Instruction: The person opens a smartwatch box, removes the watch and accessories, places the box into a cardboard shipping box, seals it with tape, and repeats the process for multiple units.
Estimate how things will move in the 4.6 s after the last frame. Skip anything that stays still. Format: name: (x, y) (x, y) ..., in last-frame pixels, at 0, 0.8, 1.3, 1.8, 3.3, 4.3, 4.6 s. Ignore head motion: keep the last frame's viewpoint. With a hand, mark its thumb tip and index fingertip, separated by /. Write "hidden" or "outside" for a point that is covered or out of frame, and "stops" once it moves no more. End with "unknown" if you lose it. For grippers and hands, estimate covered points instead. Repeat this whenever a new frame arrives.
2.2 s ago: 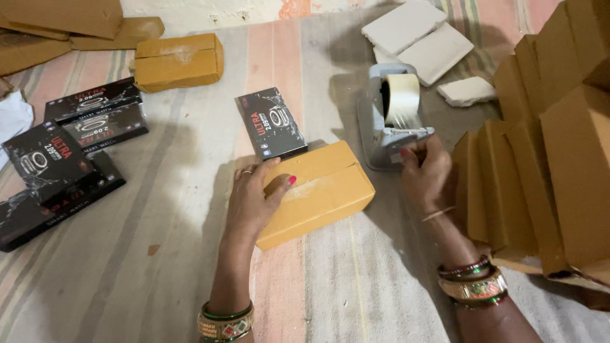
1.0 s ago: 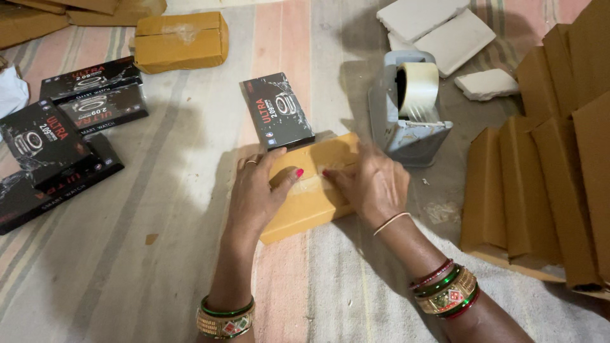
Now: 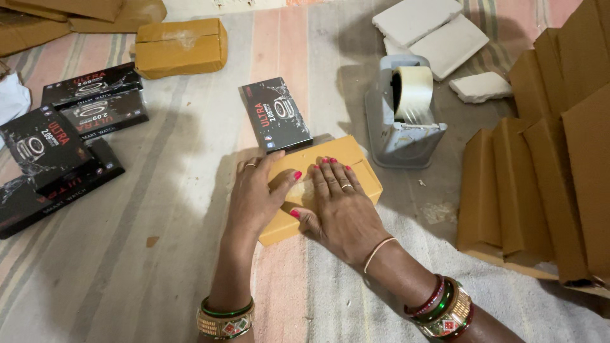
yellow-brown cardboard shipping box: (316, 188) (316, 188) (316, 188) (315, 190) (310, 189) (290, 150) (298, 180)
left hand: (296, 176)/(280, 155) (279, 170)/(279, 156) (275, 182)/(274, 156) (308, 189)/(273, 155) (274, 164)/(253, 193) (259, 184)/(230, 138) (258, 205)/(252, 188)
right hand: (298, 211)/(318, 165) (293, 212)/(296, 169) (281, 186)/(282, 153) (312, 162)/(314, 135) (362, 137)/(361, 137) (337, 167)/(341, 116) (360, 193)/(339, 148)

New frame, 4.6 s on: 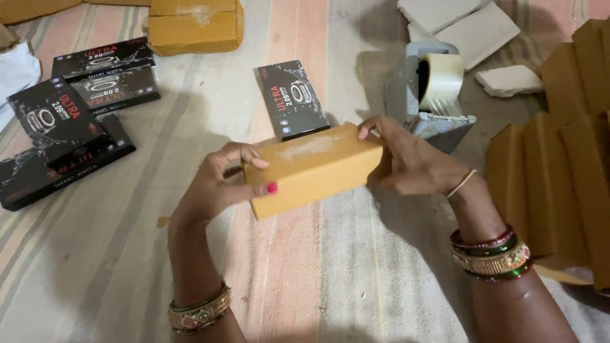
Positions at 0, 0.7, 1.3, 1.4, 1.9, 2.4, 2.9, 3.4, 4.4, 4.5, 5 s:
yellow-brown cardboard shipping box: (314, 169) (318, 186) (311, 187) (310, 185) (326, 190) (336, 166) outside hidden hidden hidden hidden
black Ultra smartwatch box (lid): (55, 121) (55, 121) (55, 121) (55, 121) (55, 121) (55, 121) (55, 121) (55, 121) (142, 91) (213, 95) (305, 167)
left hand: (271, 193)/(265, 175) (283, 192)/(275, 154) (285, 178)/(271, 156) (287, 177)/(271, 158) (287, 188)/(285, 177) (296, 218)/(283, 193) outside (573, 216)/(557, 188) (172, 117)/(103, 117) (223, 123)/(158, 116) (319, 191)/(309, 170)
right hand: (378, 185)/(358, 136) (295, 188)/(278, 154) (349, 152)/(359, 120) (357, 151)/(366, 125) (376, 148)/(371, 136) (362, 153)/(354, 156) (357, 155)/(354, 157) (380, 153)/(374, 149) (365, 147)/(361, 148) (364, 146)/(361, 148) (333, 177)/(340, 137)

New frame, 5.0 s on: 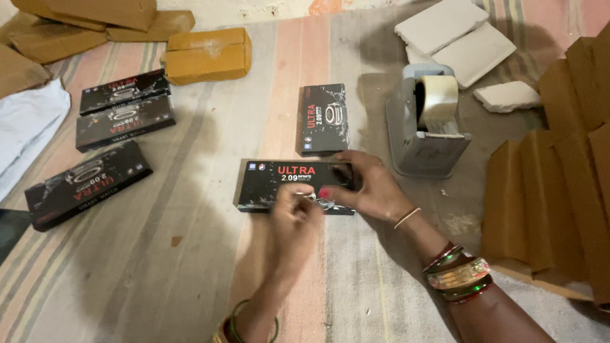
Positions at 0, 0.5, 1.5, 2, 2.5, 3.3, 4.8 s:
black Ultra smartwatch box (lid): (295, 186) (295, 178) (302, 178) (339, 145) stops
white smartwatch box tray: hidden hidden (310, 207) (305, 201) (319, 174) (319, 184) (265, 205)
orange ribbed watch strap half: hidden hidden (302, 206) (300, 202) hidden hidden (328, 174)
left hand: (316, 207)/(307, 188) (265, 189)/(255, 168) (274, 188)/(265, 170) (267, 183)/(265, 172) (246, 168)/(252, 171) (265, 178)/(260, 171) (233, 171)/(246, 169)
right hand: (329, 194)/(335, 156) (332, 213)/(340, 154) (330, 202)/(336, 172) (326, 211)/(336, 170) (346, 173)/(348, 149) (350, 183)/(362, 159) (339, 192)/(342, 166)

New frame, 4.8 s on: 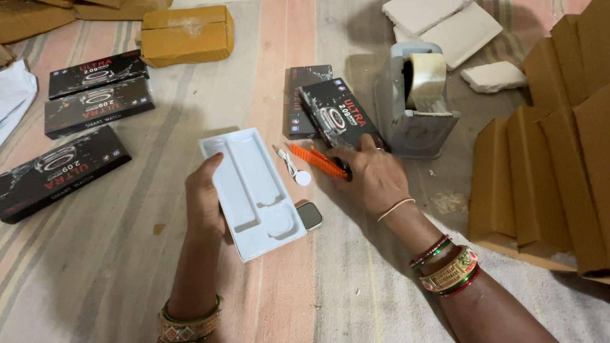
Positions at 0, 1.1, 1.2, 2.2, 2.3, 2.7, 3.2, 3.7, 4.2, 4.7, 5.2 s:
white smartwatch box tray: (253, 193) (291, 186) (291, 186) (289, 188) (289, 188) (293, 189) (294, 187) (295, 187) (246, 163) (242, 167) (255, 165)
orange ribbed watch strap half: (317, 160) (338, 148) (344, 142) (266, 179) (270, 183) (271, 184) (274, 184) hidden hidden hidden hidden
orange watch strap half with buckle: hidden hidden hidden (328, 148) (328, 148) (325, 153) (328, 132) (279, 184) (227, 168) (223, 172) (237, 172)
white charging cable: (294, 168) hidden hidden hidden hidden hidden hidden hidden hidden hidden (318, 145)
left hand: (218, 158)/(231, 156) (246, 162)/(263, 166) (246, 162)/(264, 166) (241, 157)/(267, 166) (241, 158)/(267, 167) (239, 157)/(264, 165) (241, 158)/(265, 165) (249, 157)/(273, 167) (184, 149)/(208, 148) (182, 150)/(203, 147) (196, 150)/(223, 149)
right hand: (329, 178)/(332, 152) (346, 155)/(356, 133) (346, 147)/(362, 130) (297, 221)/(288, 207) (300, 198)/(290, 191) (341, 166)/(326, 138) (345, 140)/(340, 135) (296, 191)/(296, 180) (340, 152)/(334, 138) (307, 197)/(300, 186) (332, 145)/(332, 144)

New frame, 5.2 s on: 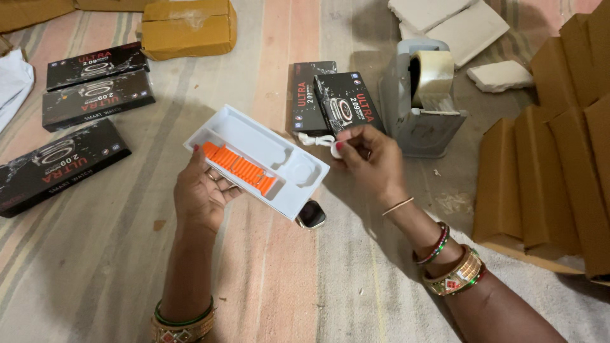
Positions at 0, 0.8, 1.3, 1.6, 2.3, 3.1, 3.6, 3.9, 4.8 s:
white smartwatch box tray: (257, 162) (301, 179) (300, 181) (288, 171) (257, 163) (302, 196) (319, 206) (318, 203) (313, 192)
orange watch strap half with buckle: (239, 169) (288, 182) (288, 183) (272, 176) (241, 170) (285, 197) (302, 202) (302, 196) (293, 182)
white charging cable: (322, 142) (306, 148) (303, 164) (296, 159) (259, 151) (299, 179) (328, 189) (329, 189) (317, 170)
smartwatch body with black screen: (311, 214) (311, 214) (315, 214) (317, 214) (322, 214) (428, 126) (400, 175) (377, 151) (338, 184)
left hand: (197, 146)/(224, 145) (252, 154)/(277, 163) (253, 156)/(277, 164) (229, 149)/(258, 154) (197, 150)/(216, 145) (254, 165)/(264, 181) (278, 159)/(278, 193) (282, 167)/(283, 184) (272, 164)/(274, 171)
right hand: (337, 143)/(336, 141) (327, 150)/(337, 152) (322, 168)/(322, 155) (341, 150)/(342, 141) (323, 238)/(319, 221) (454, 88)/(404, 115) (382, 152)/(357, 150) (378, 155)/(355, 150) (344, 195)/(346, 189)

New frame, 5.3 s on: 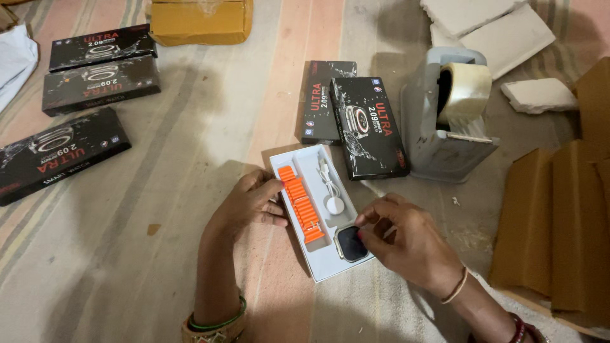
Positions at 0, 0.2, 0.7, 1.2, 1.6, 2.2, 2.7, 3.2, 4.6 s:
black Ultra smartwatch box (lid): (370, 128) (370, 128) (367, 120) (341, 173) (324, 190) (307, 208) (302, 211) (322, 201) (340, 179)
white smartwatch box tray: (321, 212) (323, 212) (322, 212) (306, 210) (297, 215) hidden hidden hidden hidden
orange watch strap half with buckle: (301, 205) (302, 204) (301, 203) (291, 198) (287, 203) hidden hidden hidden hidden
left hand: (282, 178)/(283, 184) (282, 178)/(283, 185) (281, 178)/(281, 185) (269, 175)/(271, 178) (264, 173)/(264, 154) (262, 160)/(267, 165) (270, 167)/(271, 174) (275, 172)/(280, 172) (293, 175)/(286, 174)
right hand: (359, 235)/(361, 223) (362, 207)/(375, 184) (374, 178)/(381, 138) (386, 220)/(375, 181) (324, 258)/(355, 194) (313, 288)/(334, 198) (323, 278)/(328, 202) (344, 239)/(376, 171) (396, 177)/(398, 158)

